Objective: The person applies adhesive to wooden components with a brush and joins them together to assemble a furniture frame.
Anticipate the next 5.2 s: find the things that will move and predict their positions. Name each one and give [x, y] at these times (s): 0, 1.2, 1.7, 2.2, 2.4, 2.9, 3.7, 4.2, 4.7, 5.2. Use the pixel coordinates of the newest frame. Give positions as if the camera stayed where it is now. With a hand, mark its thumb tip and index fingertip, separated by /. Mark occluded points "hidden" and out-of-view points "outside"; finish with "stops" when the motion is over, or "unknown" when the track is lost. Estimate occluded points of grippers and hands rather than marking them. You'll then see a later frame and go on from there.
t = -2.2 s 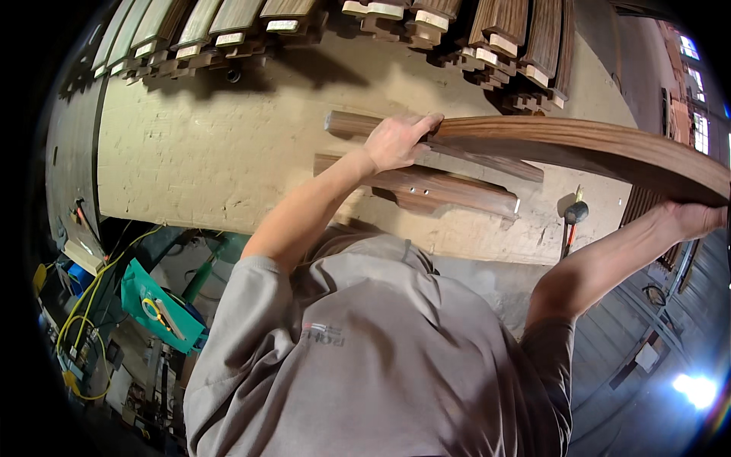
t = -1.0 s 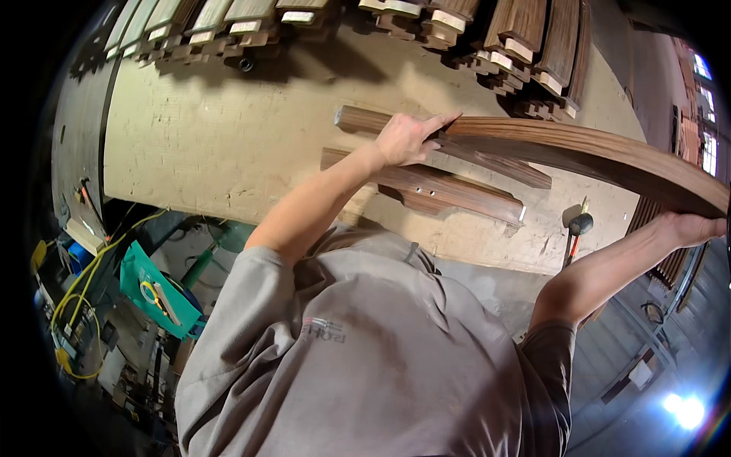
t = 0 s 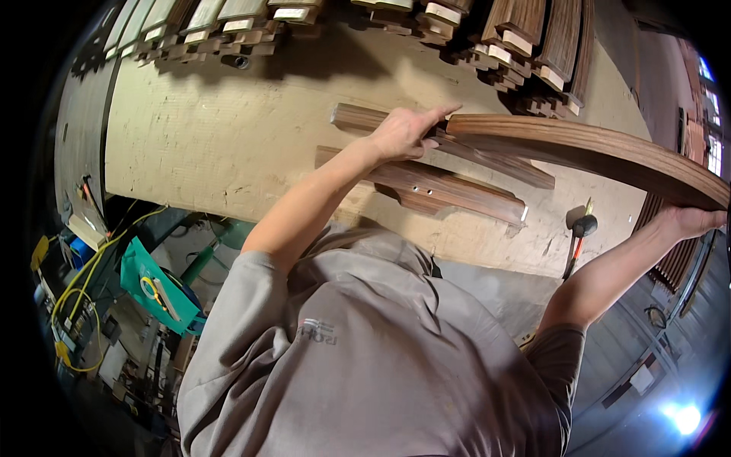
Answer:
wide curved wooden slat: [594, 149] [578, 86] [588, 121] [591, 123] [593, 144] [596, 153] [590, 216] [590, 222] [570, 258] [539, 284]
plain wooden side rail: [448, 144] [453, 142] [454, 148] [451, 145] [451, 147] [451, 152] [436, 154] [449, 160] [454, 161] [453, 168]
left hand: [433, 143]/[457, 104] [439, 138]/[449, 104] [437, 142]/[450, 110] [438, 140]/[451, 106] [438, 142]/[453, 110] [439, 145]/[459, 106] [465, 180]/[460, 150] [459, 173]/[458, 146] [447, 181]/[454, 160] [439, 191]/[457, 164]

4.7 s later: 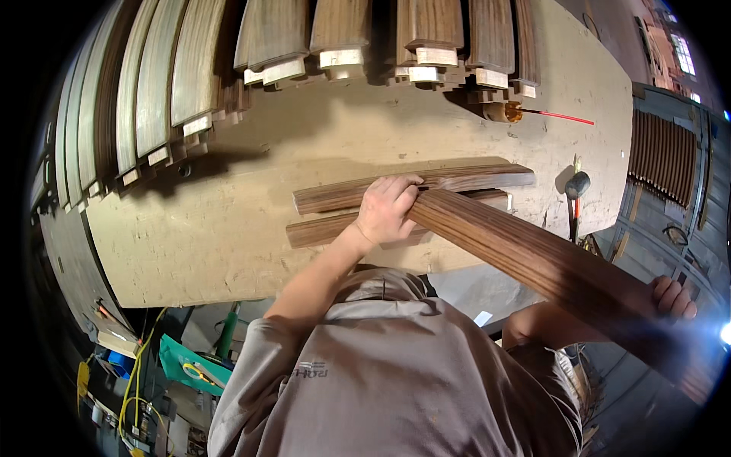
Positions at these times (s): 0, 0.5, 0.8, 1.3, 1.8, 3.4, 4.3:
wide curved wooden slat: [554, 268] [528, 297] [511, 314] [513, 307] [522, 315] [573, 186] [579, 164]
plain wooden side rail: [420, 183] [422, 190] [420, 189] [421, 187] [424, 186] [404, 175] [411, 171]
left hand: [416, 211]/[417, 190] [413, 221]/[421, 194] [397, 201]/[414, 172] [404, 203]/[423, 184] [419, 204]/[437, 195] [403, 192]/[402, 146] [340, 124]/[324, 138]
right hand: [682, 323]/[676, 320] [645, 356]/[635, 363] [630, 362]/[620, 370] [638, 356]/[628, 362] [654, 359]/[643, 369] [708, 282]/[712, 234] [702, 229]/[699, 178]

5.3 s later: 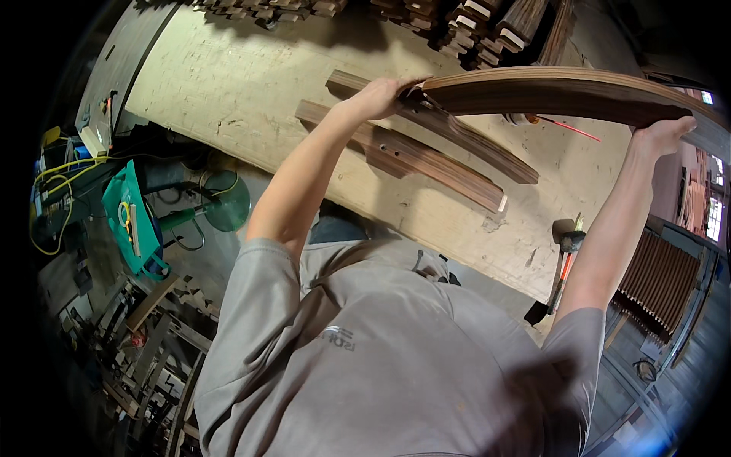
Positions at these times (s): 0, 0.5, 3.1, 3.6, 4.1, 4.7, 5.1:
wide curved wooden slat: [560, 91] [566, 83] [503, 55] [539, 65] [671, 131] hidden hidden
plain wooden side rail: [434, 118] [435, 119] [436, 123] [442, 124] [502, 150] stops
left hand: [405, 102]/[426, 76] [410, 110]/[436, 76] [423, 119]/[434, 90] [420, 123]/[437, 79] unknown

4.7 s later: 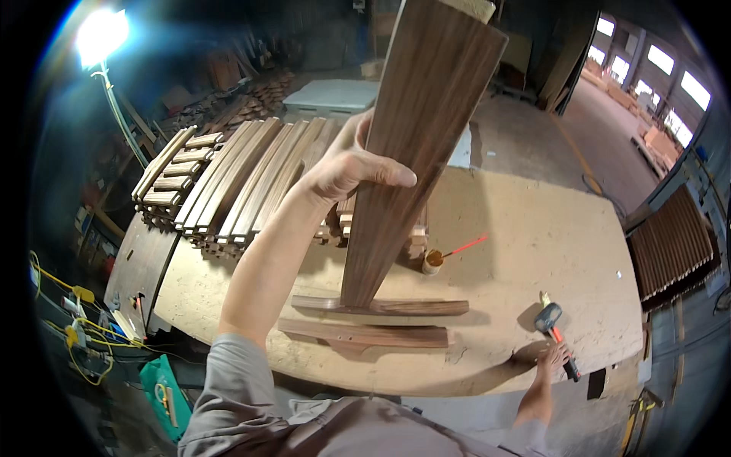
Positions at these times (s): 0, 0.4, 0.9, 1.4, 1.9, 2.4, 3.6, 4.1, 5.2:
wide curved wooden slat: [402, 160] [427, 156] [406, 179] [386, 229] [382, 239] [386, 239] [406, 220] [416, 176] [416, 171]
wooden side rail with two holes: [363, 336] [363, 336] [363, 336] [363, 336] [363, 336] [363, 336] [369, 334] [642, 222] [545, 19]
rubber mallet with orange handle: [555, 334] [556, 342] [713, 151] hidden hidden hidden [541, 340] stops
left hand: [398, 180]/[424, 128] [424, 174]/[450, 120] [407, 195]/[426, 131] [428, 187]/[451, 122] [429, 193]/[451, 123] [432, 200]/[458, 122] [354, 255]/[363, 200] [444, 144]/[452, 95] [486, 83]/[473, 45]
right hand: [549, 348]/[563, 341] [546, 353]/[554, 354] [683, 160]/[684, 173] [573, 281]/[583, 285] [568, 288]/[577, 294] [570, 290]/[577, 296] [385, 342]/[379, 323] [598, 292]/[636, 259] [552, 63]/outside

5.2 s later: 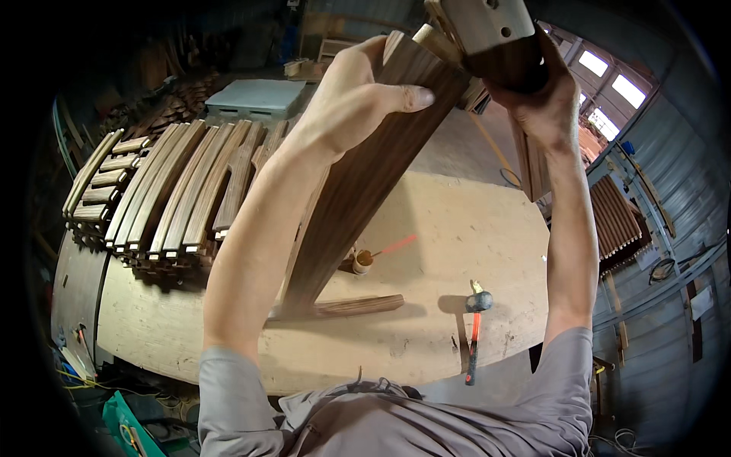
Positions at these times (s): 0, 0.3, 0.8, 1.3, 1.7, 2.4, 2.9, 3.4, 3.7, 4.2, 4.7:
wide curved wooden slat: [360, 183] [365, 188] [393, 183] stops
wooden side rail with two holes: [497, 46] [500, 36] [506, 37] [501, 59] [431, 38] [439, 34] [476, 44] [470, 51] [463, 48] [459, 48] [282, 30]
rubber mallet with orange handle: [476, 324] [476, 324] [476, 324] [476, 324] [476, 324] [516, 314] [693, 210] [697, 219] [663, 230] [629, 238] [610, 243]
left hand: [434, 102]/[423, 63] [450, 95]/[439, 46] outside outside outside outside unknown
right hand: [491, 82]/[525, 25] [512, 82]/[529, 13] [530, 95]/[544, 14] [536, 110]/[556, 33] [552, 169]/[600, 147] [503, 319]/[502, 324] [670, 167]/[671, 162] [656, 141]/[650, 123] [657, 139]/[649, 120] [642, 129]/[638, 115] [589, 254]/[591, 251]

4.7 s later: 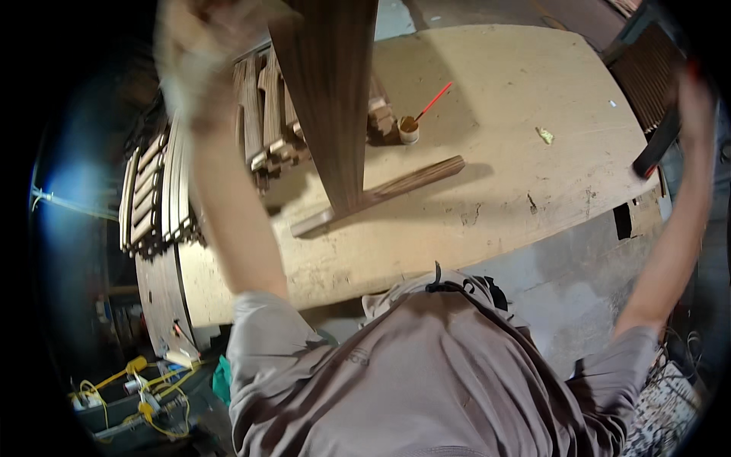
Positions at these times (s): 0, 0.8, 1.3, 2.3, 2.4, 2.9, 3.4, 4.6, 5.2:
wide curved wooden slat: [331, 86] [283, 179] [375, 290] [504, 332] [535, 335] hidden hidden hidden hidden
plain wooden side rail: [379, 194] [490, 136] [522, 214] [545, 262] [577, 284] hidden hidden hidden hidden
wooden side rail with two holes: hidden [94, 199] [196, 272] hidden hidden hidden hidden hidden hidden
rubber mallet with orange handle: [685, 86] [570, 202] stops
left hand: [312, 36]/outside [134, 189]/[96, 157] [329, 296]/[329, 282] [504, 291]/[511, 301] [568, 305]/[572, 310] [611, 320]/[608, 319] [673, 310]/[669, 303] unknown
right hand: [665, 97]/[666, 94] [509, 194]/[511, 167] [536, 255]/[532, 260] [507, 332]/[522, 313] [540, 333]/[557, 313] [600, 334]/[598, 332] [568, 395]/[565, 394] [629, 360]/[627, 358] [650, 370]/[647, 369]

